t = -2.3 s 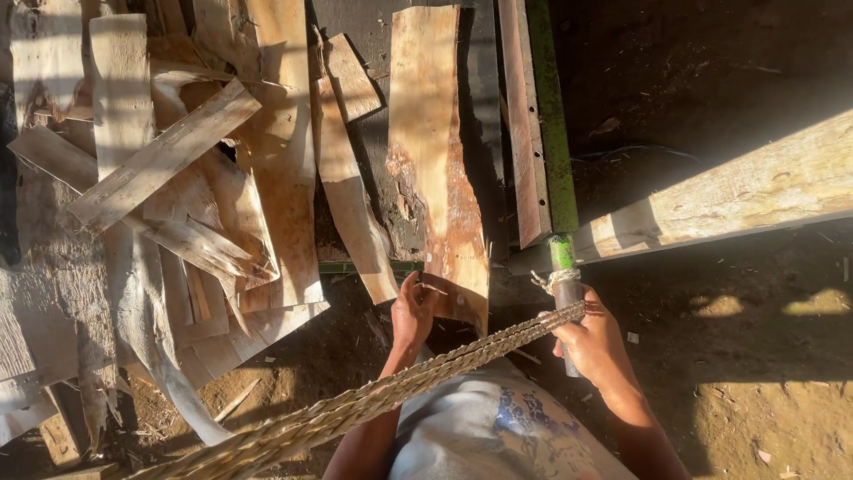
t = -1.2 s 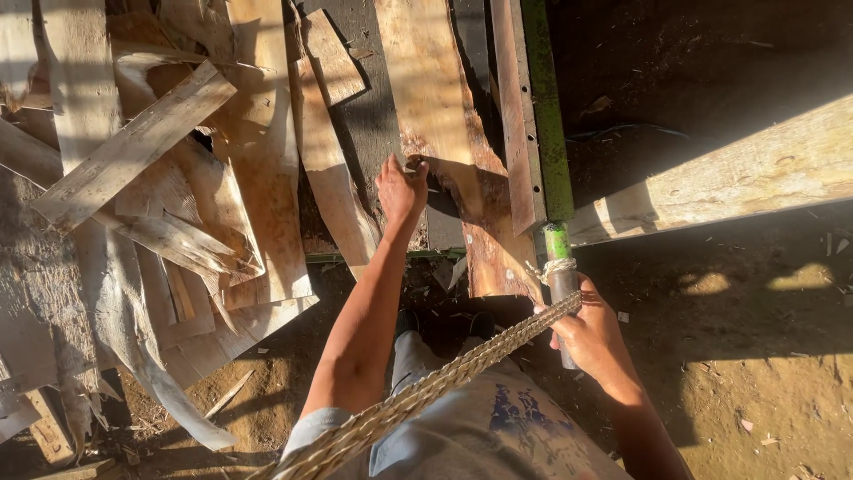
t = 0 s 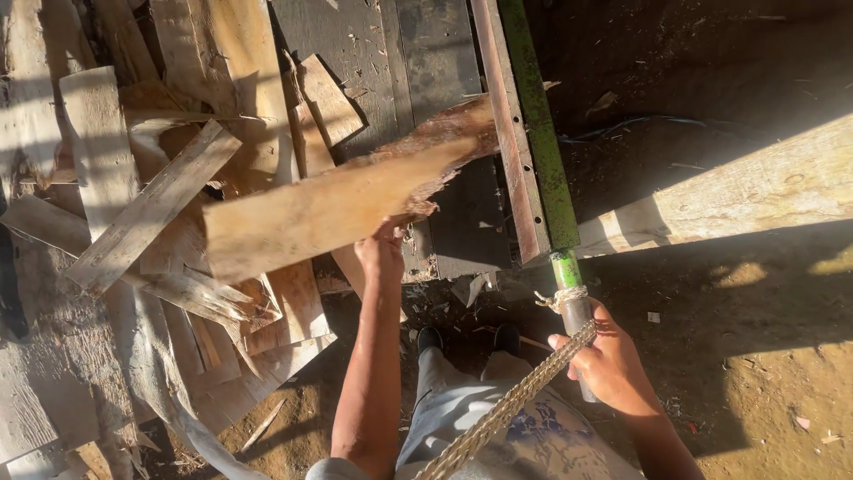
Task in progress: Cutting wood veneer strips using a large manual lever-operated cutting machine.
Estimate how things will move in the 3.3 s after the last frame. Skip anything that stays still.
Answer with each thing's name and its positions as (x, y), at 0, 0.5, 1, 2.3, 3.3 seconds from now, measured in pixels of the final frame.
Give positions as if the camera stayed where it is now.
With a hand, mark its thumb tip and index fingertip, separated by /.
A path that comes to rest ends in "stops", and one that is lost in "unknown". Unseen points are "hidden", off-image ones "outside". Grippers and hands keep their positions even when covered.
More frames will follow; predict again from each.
green cutter lever with blade: (536, 160) (530, 164) (516, 170) (523, 153) (539, 150)
wide veneer piece with reddish bark edge: (353, 197) (397, 198) (410, 189) (426, 148) (456, 133)
left hand: (379, 217)/(362, 210) (375, 222)/(384, 222) (399, 206)/(404, 208) (422, 203)/(398, 179) (447, 182)/(419, 155)
right hand: (552, 339)/(560, 309) (544, 337)/(561, 304) (542, 338)/(556, 287) (546, 332)/(561, 293) (560, 321)/(586, 267)

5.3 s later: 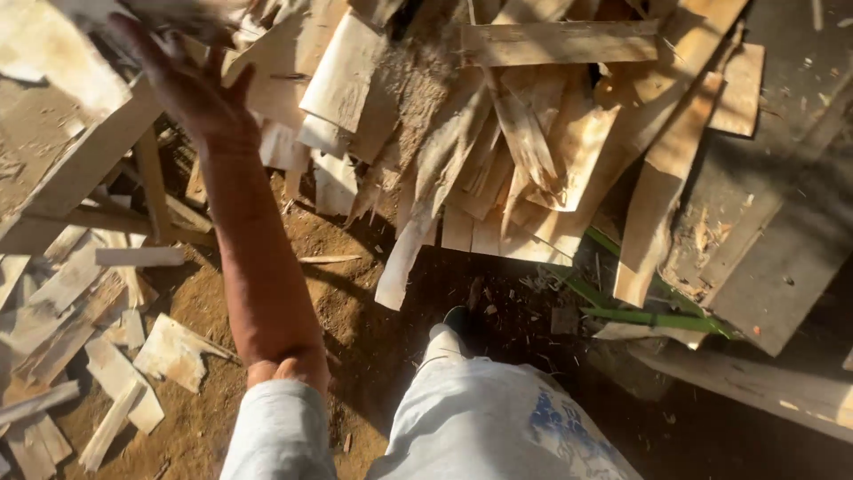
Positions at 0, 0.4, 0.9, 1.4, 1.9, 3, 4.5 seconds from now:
narrow curved veneer strip: (661, 187) (661, 187) (651, 222) (715, 240) (755, 249) (744, 303) (187, 6)
left hand: (154, 41)/(165, 20) (574, 256)/(571, 228) (623, 294)/(608, 284) (644, 332)/(636, 320) (725, 328)/(718, 312) (696, 364)/(696, 361) (171, 78)/(170, 51)

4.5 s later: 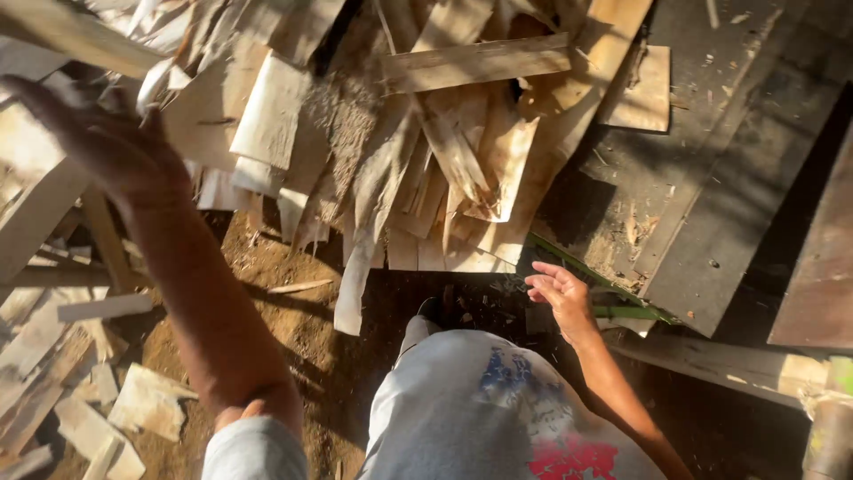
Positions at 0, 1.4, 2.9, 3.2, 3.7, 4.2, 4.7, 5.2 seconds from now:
long wide veneer sheet with knot hole: (573, 113) (613, 137) (611, 181) (607, 166) (420, 123) outside (107, 185) (107, 185)
left hand: (55, 110)/(59, 84) (490, 273)/(492, 249) (564, 227)/(574, 209) (562, 222)/(572, 199) (368, 219)/(361, 186) outside (416, 264)/(411, 237) (461, 202)/(441, 187)
right hand: (539, 281)/(535, 266) (575, 266)/(594, 268) (532, 333)/(559, 302) (532, 333)/(548, 302) (481, 295)/(481, 282) (122, 253)/(128, 203) (480, 261)/(490, 240) (471, 231)/(477, 206)

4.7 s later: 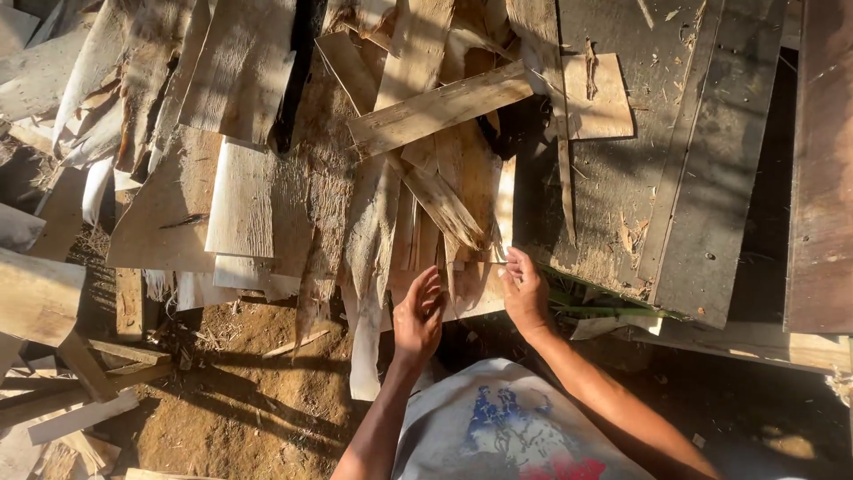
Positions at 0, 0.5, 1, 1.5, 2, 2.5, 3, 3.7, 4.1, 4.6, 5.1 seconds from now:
green cutter lever with blade: (826, 200) (826, 200) (826, 200) (826, 200) (826, 200) (826, 200) (826, 200) (826, 200) (826, 200) (826, 200) outside
rectangular veneer strip: (443, 108) (443, 108) (443, 108) (457, 109) (300, 187) (23, 119) (76, 134) (76, 134) hidden hidden hidden
narrow veneer strip with splintered end: (411, 171) (411, 171) (411, 171) (411, 171) (411, 171) (411, 171) (430, 169) (371, 195) (519, 223) (634, 234) (630, 206)
left hand: (444, 294)/(430, 267) (457, 215)/(429, 203) (402, 176)/(370, 153) (381, 125)/(380, 124) (334, 294)/(332, 299) (359, 200)/(349, 184) (436, 184)/(430, 185) (356, 191)/(354, 184) (432, 192)/(417, 189) (582, 196)/(568, 194) (588, 175)/(573, 176)
right hand: (498, 273)/(503, 251) (474, 243)/(474, 216) (494, 242)/(484, 222) (522, 275)/(513, 265) (510, 265)/(503, 255) (502, 234)/(509, 212) (491, 250)/(487, 242) (488, 286)/(482, 275) (633, 280)/(660, 263) outside/(835, 392) (826, 387)/(834, 370)

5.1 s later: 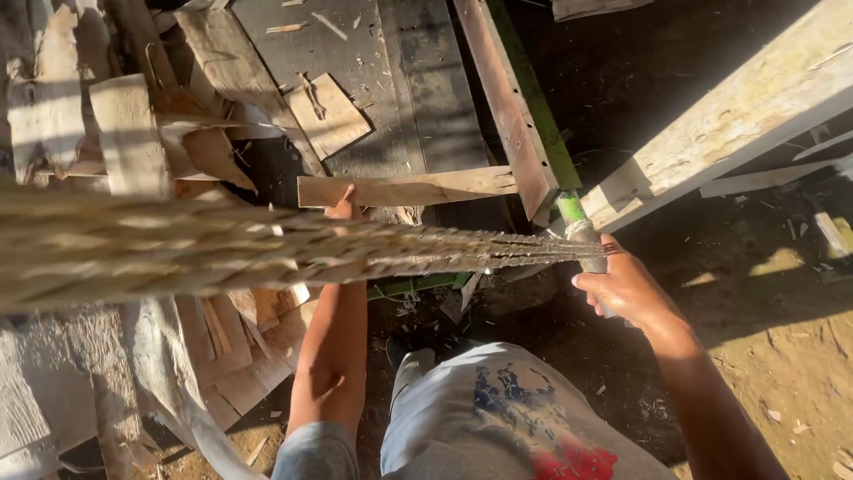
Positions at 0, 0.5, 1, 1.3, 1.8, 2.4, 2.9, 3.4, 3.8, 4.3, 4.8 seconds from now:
green cutter lever with blade: (530, 127) (525, 140) (530, 132) (535, 126) (531, 124) (533, 98) (526, 127) (533, 125) (531, 126) stops
narrow veneer strip with splintered end: (407, 188) (412, 174) (406, 204) (410, 198) (412, 204) (398, 151) (404, 151) (409, 151) (449, 151) (470, 141) (475, 136)
left hand: (353, 184)/(350, 189) (364, 170)/(359, 176) (357, 218)/(365, 222) (354, 232)/(333, 245) (390, 212)/(382, 222) (380, 155)/(370, 149) (386, 155)/(378, 147) (401, 194)/(403, 192) (449, 189)/(443, 184) (470, 178)/(456, 175) (476, 176)/(464, 174)
right hand: (578, 278)/(585, 255) (554, 297)/(568, 271) (568, 300)/(573, 271) (573, 293)/(578, 262) (564, 295)/(575, 267) (569, 268)/(584, 234) (558, 289)/(579, 262) (559, 290)/(576, 267) (559, 283)/(573, 256) (566, 282)/(573, 243) (564, 277)/(573, 247)

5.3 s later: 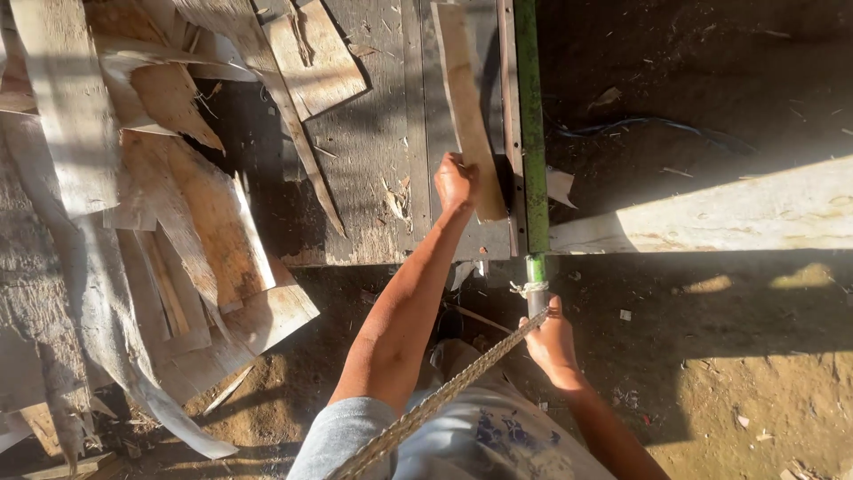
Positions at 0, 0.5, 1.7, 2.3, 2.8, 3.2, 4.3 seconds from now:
green cutter lever with blade: (525, 153) (534, 132) (546, 86) (546, 115) (548, 119) (546, 134) (571, 132)
narrow veneer strip with splintered end: (467, 113) (271, 213) hidden hidden hidden hidden hidden
tapered veneer piece with long pointed tail: (251, 47) (251, 47) (291, 29) (356, 119) (236, 92) (430, 136) (452, 126)
left hand: (467, 164)/(456, 159) (299, 265)/(284, 253) (420, 205)/(417, 203) (310, 97)/(294, 99) (231, 119)/(229, 120) (323, 163)/(332, 171) (366, 152)/(360, 158)
right hand: (524, 317)/(538, 297) (540, 329)/(558, 306) (553, 320)/(573, 294) (547, 324)/(575, 301) (548, 326)/(573, 297) (545, 322)/(563, 295) (579, 326)/(600, 301)

